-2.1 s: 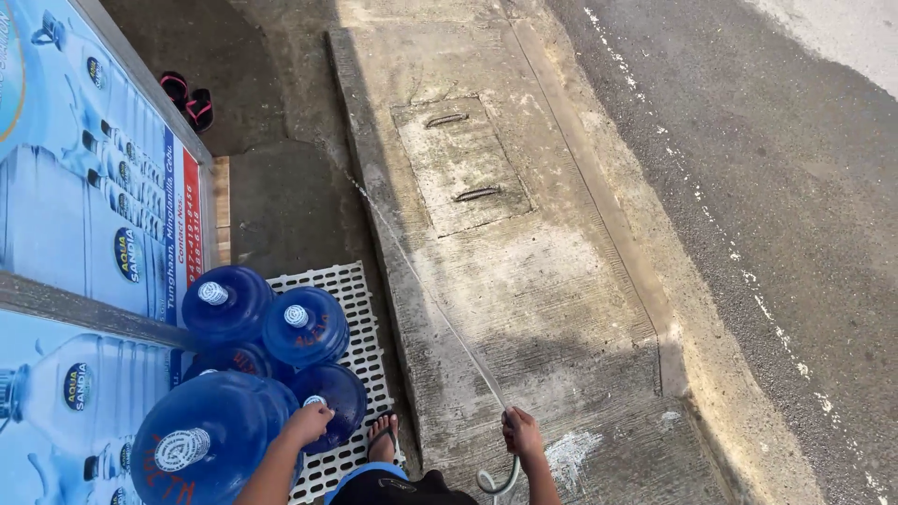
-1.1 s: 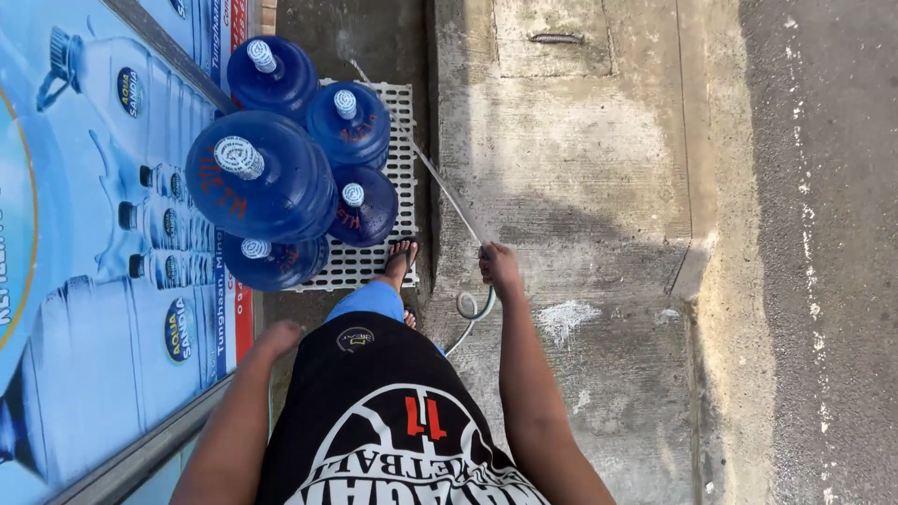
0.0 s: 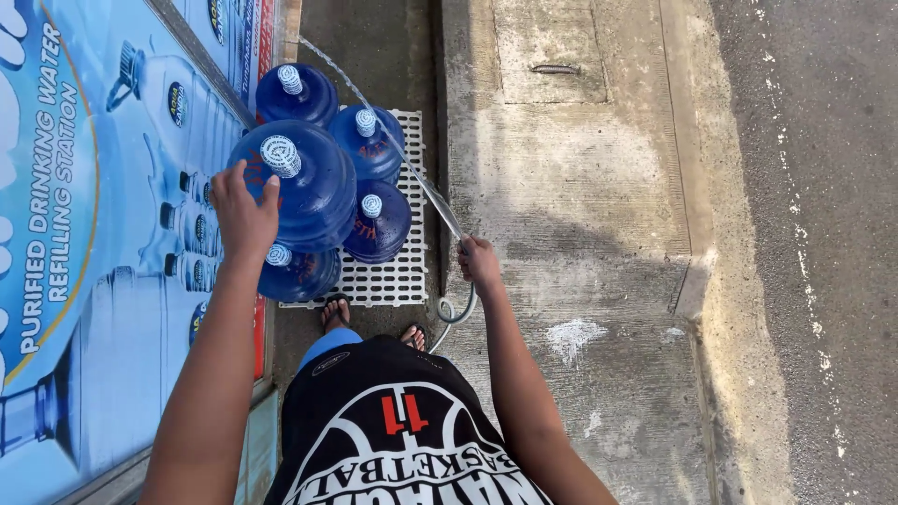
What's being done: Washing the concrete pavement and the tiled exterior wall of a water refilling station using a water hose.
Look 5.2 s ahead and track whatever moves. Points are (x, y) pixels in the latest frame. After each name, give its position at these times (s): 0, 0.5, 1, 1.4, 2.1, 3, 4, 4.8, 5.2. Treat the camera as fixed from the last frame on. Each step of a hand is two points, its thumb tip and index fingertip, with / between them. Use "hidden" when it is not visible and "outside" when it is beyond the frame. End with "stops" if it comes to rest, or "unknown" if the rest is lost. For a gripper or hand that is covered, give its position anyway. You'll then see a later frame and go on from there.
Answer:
grey water hose: (463, 314) (497, 330) (498, 319) (499, 330) (484, 324) (467, 316) (463, 296) (461, 284) (462, 281)
left hand: (270, 182)/(246, 170) (310, 166)/(265, 127) stops
right hand: (462, 236)/(456, 251) (514, 253)/(507, 265) (521, 251)/(514, 262) (521, 261)/(513, 271) (511, 260)/(502, 269) (483, 245)/(476, 258) (492, 230)/(482, 241) (491, 220)/(481, 230) (492, 218)/(481, 229)

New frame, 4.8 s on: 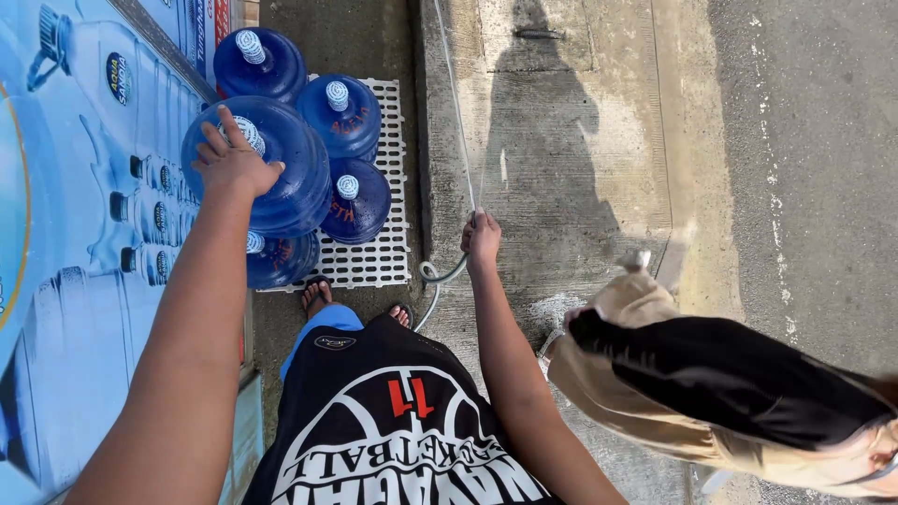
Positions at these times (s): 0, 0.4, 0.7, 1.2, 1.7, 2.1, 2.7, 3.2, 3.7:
grey water hose: (449, 276) (450, 274) (448, 281) (456, 274) (456, 276) (457, 278) (471, 278) (471, 280) (483, 283)
right hand: (479, 209)/(469, 220) (480, 207)/(469, 219) (473, 209)/(462, 224) (492, 211)/(479, 225) (492, 211)/(479, 226) (492, 212)/(480, 227) (516, 216)/(501, 228) (515, 219)/(501, 232) (539, 231)/(522, 240)

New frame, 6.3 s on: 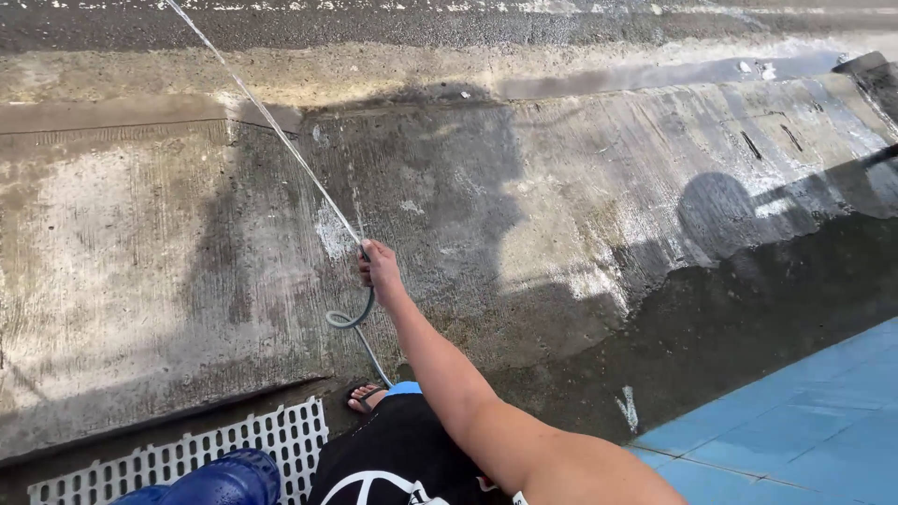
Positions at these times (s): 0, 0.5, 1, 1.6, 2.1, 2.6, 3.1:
grey water hose: (359, 318) (391, 331) (406, 336) (411, 316) (417, 316) (413, 318) (411, 320)
right hand: (364, 238)/(359, 255) (408, 250)/(403, 268) (413, 258)/(410, 274) (426, 239)/(423, 255) (425, 235)/(422, 254) (416, 237)/(414, 257) (416, 243)/(415, 258)

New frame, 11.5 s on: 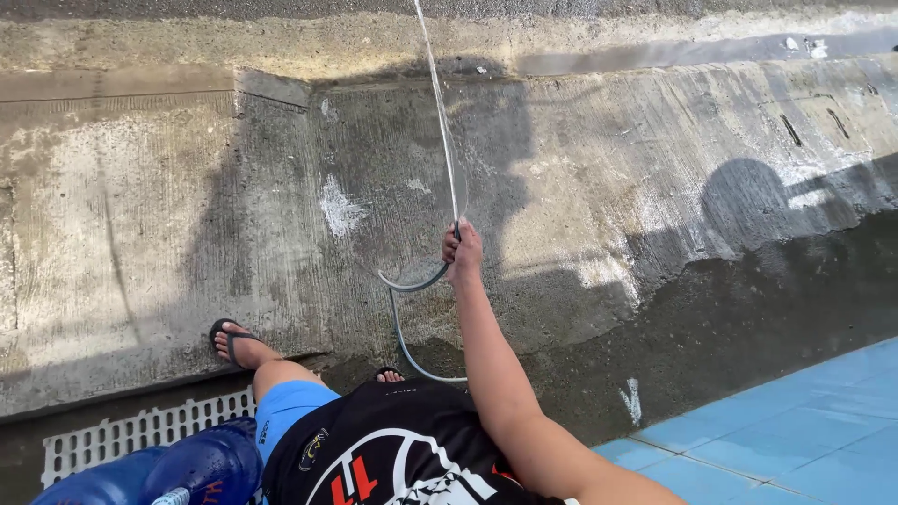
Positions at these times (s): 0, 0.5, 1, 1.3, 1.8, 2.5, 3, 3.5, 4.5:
grey water hose: (417, 286) (469, 307) (487, 359) (463, 368) (442, 330) (433, 320) (431, 332) (408, 265) (525, 318)
right hand: (463, 218)/(453, 230) (545, 266)/(534, 268) (568, 313)/(557, 316) (522, 300)/(513, 307) (505, 277)/(491, 280) (479, 257)/(471, 262) (459, 249)/(453, 256) (463, 210)/(450, 211) (634, 448)/(626, 430)

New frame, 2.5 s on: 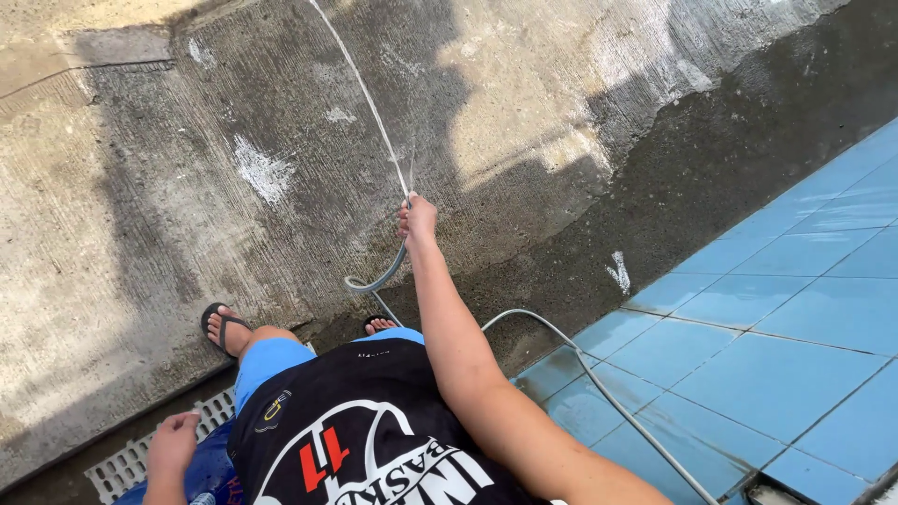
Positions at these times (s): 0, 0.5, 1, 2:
grey water hose: (383, 279) (384, 292) (336, 229) (465, 264)
left hand: (197, 407)/(194, 418) (216, 370)/(210, 389) (270, 196)/(277, 211) (555, 352)/(549, 343)
right hand: (413, 195)/(404, 204) (386, 193)/(381, 205) (377, 145)/(361, 153) (603, 364)/(592, 348)

